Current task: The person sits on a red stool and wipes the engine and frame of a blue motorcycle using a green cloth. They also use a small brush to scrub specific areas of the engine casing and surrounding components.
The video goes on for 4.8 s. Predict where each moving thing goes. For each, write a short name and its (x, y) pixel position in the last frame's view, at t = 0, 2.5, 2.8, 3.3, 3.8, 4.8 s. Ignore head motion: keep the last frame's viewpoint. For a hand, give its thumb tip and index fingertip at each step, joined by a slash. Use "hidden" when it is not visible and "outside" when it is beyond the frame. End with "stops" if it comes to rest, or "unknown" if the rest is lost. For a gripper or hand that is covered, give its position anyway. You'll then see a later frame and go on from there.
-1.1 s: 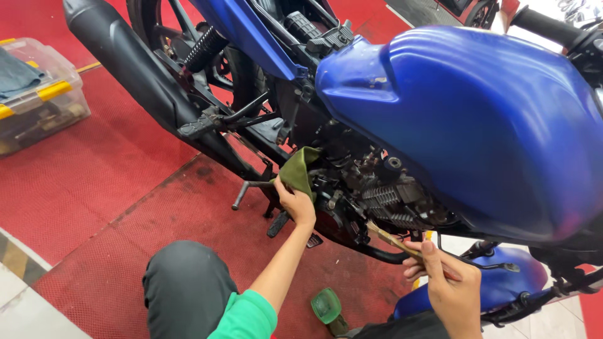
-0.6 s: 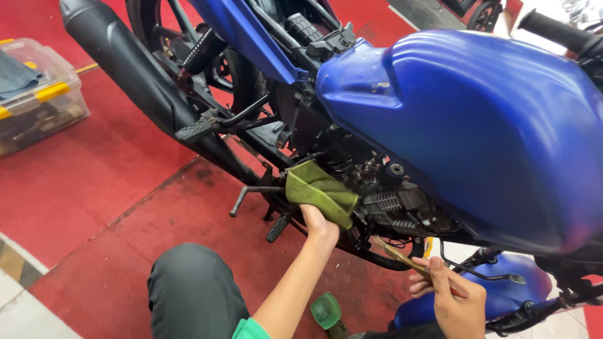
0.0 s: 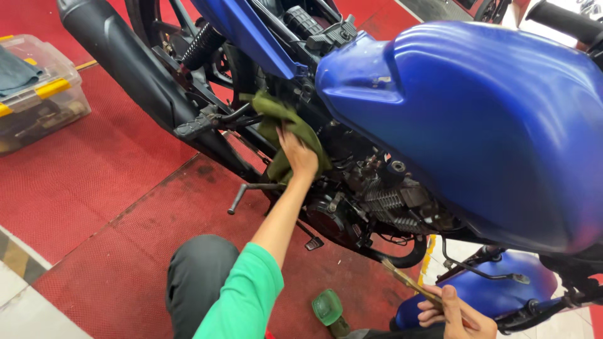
olive green cloth: (290, 135) (284, 128) (288, 152) (304, 169) (287, 160) (237, 136)
small brush with orange-tipped handle: (416, 287) hidden (389, 287) (331, 112) (318, 94) (280, 144)
left hand: (302, 126)/(291, 109) (304, 111)/(284, 103) (279, 131)/(278, 127) (307, 144)/(300, 142) (291, 132)/(290, 125) (236, 102)/(243, 112)

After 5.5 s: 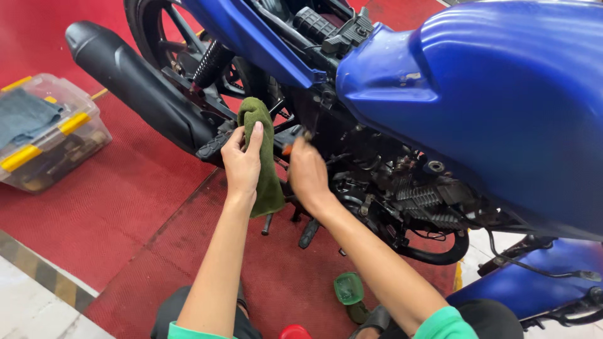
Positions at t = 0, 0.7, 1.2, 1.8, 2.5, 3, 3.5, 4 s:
olive green cloth: (264, 158) (260, 156) (264, 158) (268, 159) (277, 126) (234, 117) (225, 122) (224, 123)
small brush with orange-tipped handle: (298, 143) (336, 186) (366, 286) (352, 294) (312, 154) (289, 125) (286, 134) (283, 106)
left hand: (258, 124)/(264, 133) (254, 123)/(257, 134) (249, 121)/(251, 136) (252, 125)/(252, 126) (278, 112)/(278, 109) (240, 112)/(246, 112) (227, 115)/(232, 115) (223, 115)/(230, 114)
right hand: (300, 150)/(298, 140) (341, 194)/(341, 187) (371, 281)/(368, 287) (352, 285)/(353, 287) (308, 169)/(311, 156) (293, 134)/(292, 123) (288, 135)/(289, 126) (289, 123)/(284, 112)

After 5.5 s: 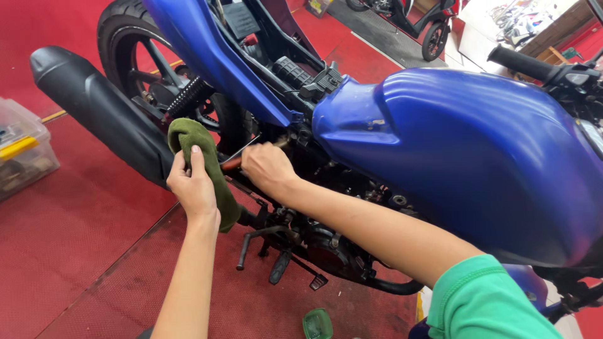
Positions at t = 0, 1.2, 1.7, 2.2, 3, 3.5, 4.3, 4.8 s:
olive green cloth: (209, 169) (191, 164) (199, 166) (210, 170) (216, 171) (232, 163) (284, 207) (246, 156)
small brush with orange-tipped handle: (253, 155) (246, 147) (262, 164) (253, 170) (266, 164) (284, 154) (309, 184) (279, 189)
left hand: (193, 147)/(202, 147) (178, 146)/(188, 145) (184, 146)/(194, 145) (194, 149)/(204, 146) (199, 150)/(207, 147) (213, 147)/(231, 148) (287, 188)/(291, 180) (241, 173)/(235, 170)
right hand: (249, 158)/(253, 154) (247, 160)/(249, 157) (258, 167)/(253, 163) (257, 181)/(257, 174) (271, 182)/(269, 171) (276, 159)/(282, 162) (294, 190)/(294, 188) (278, 197)/(285, 192)

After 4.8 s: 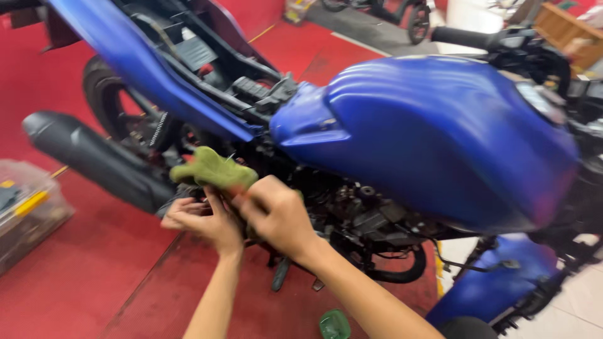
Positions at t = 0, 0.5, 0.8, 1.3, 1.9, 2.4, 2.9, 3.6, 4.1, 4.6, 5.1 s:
olive green cloth: (217, 175) (211, 194) (246, 230) (240, 221) (246, 221) (238, 216) (243, 225) (241, 216) (245, 224) (244, 219) (261, 217)
small brush with orange-tipped handle: (247, 201) (285, 245) (288, 209) (262, 190) (256, 189) (264, 207) (271, 211) (258, 196) (262, 177) (329, 238) (369, 300)
left hand: (218, 191)/(213, 190) (205, 185)/(221, 178) (218, 184)/(205, 178) (222, 186)/(223, 177) (229, 190)/(226, 176) (224, 192)/(222, 178) (223, 192)/(221, 179) (228, 193)/(227, 180) (228, 191)/(225, 178) (256, 186)/(243, 175) (256, 198)/(256, 193)
right hand: (246, 208)/(255, 202) (269, 258)/(288, 252) (280, 224)/(286, 207) (253, 206)/(261, 193) (256, 182)/(259, 185) (255, 217)/(263, 206) (267, 222)/(273, 194) (253, 207)/(260, 185) (256, 171)/(259, 178) (327, 236)/(320, 230) (367, 301)/(359, 290)

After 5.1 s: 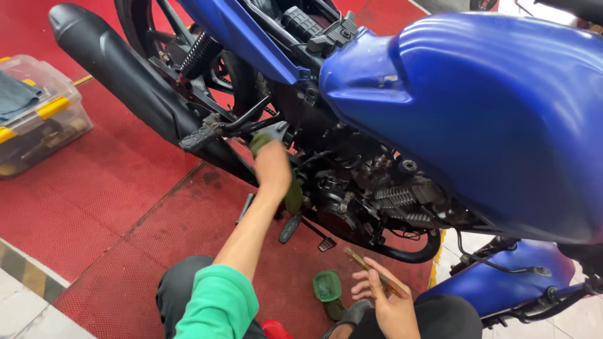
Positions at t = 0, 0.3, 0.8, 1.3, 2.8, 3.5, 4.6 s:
olive green cloth: (281, 169) (270, 161) (279, 161) (276, 151) (282, 150) (292, 119) (301, 114)
small brush with orange-tipped handle: (375, 272) (379, 277) (383, 279) (394, 276) (376, 287) (393, 304) (388, 307)
left hand: (280, 149)/(280, 144) (290, 145)/(283, 131) (281, 135)/(278, 126) (299, 130)/(300, 116) (266, 122)/(264, 113) (308, 134)/(314, 108) (307, 132)/(319, 113)
right hand: (373, 273)/(366, 260) (377, 276)/(371, 265) (382, 280)/(378, 268) (392, 278)/(388, 265) (375, 294)/(373, 278) (390, 307)/(390, 294) (387, 310)/(387, 298)

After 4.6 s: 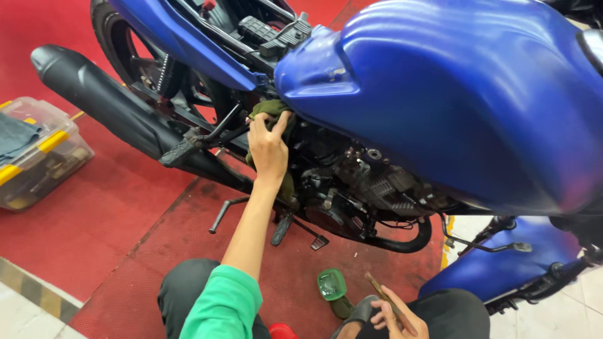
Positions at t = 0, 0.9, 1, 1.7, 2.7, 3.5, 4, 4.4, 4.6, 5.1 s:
olive green cloth: (271, 118) (296, 156) (289, 145) (292, 233) (258, 221) (284, 218) (293, 212) (280, 213) (273, 216) (261, 203)
small brush with orange-tipped handle: (388, 299) (382, 308) (381, 302) (330, 240) (360, 270) (371, 182) (346, 160) (332, 165) (336, 180) (343, 279)
left hand: (281, 135)/(289, 115) (294, 142)/(304, 128) (291, 153)/(300, 139) (278, 210)/(280, 192) (275, 213)/(278, 194) (303, 198)/(304, 179) (314, 190)/(313, 170) (304, 189)/(301, 170) (295, 187)/(292, 169) (277, 202)/(274, 184)
right hand: (386, 303)/(386, 291) (379, 312)/(379, 297) (380, 304)/(378, 291) (321, 213)/(318, 228) (364, 256)/(358, 263) (369, 172)/(367, 171) (339, 157)/(338, 149) (325, 163)/(328, 154) (334, 180)/(332, 178) (344, 269)/(342, 274)

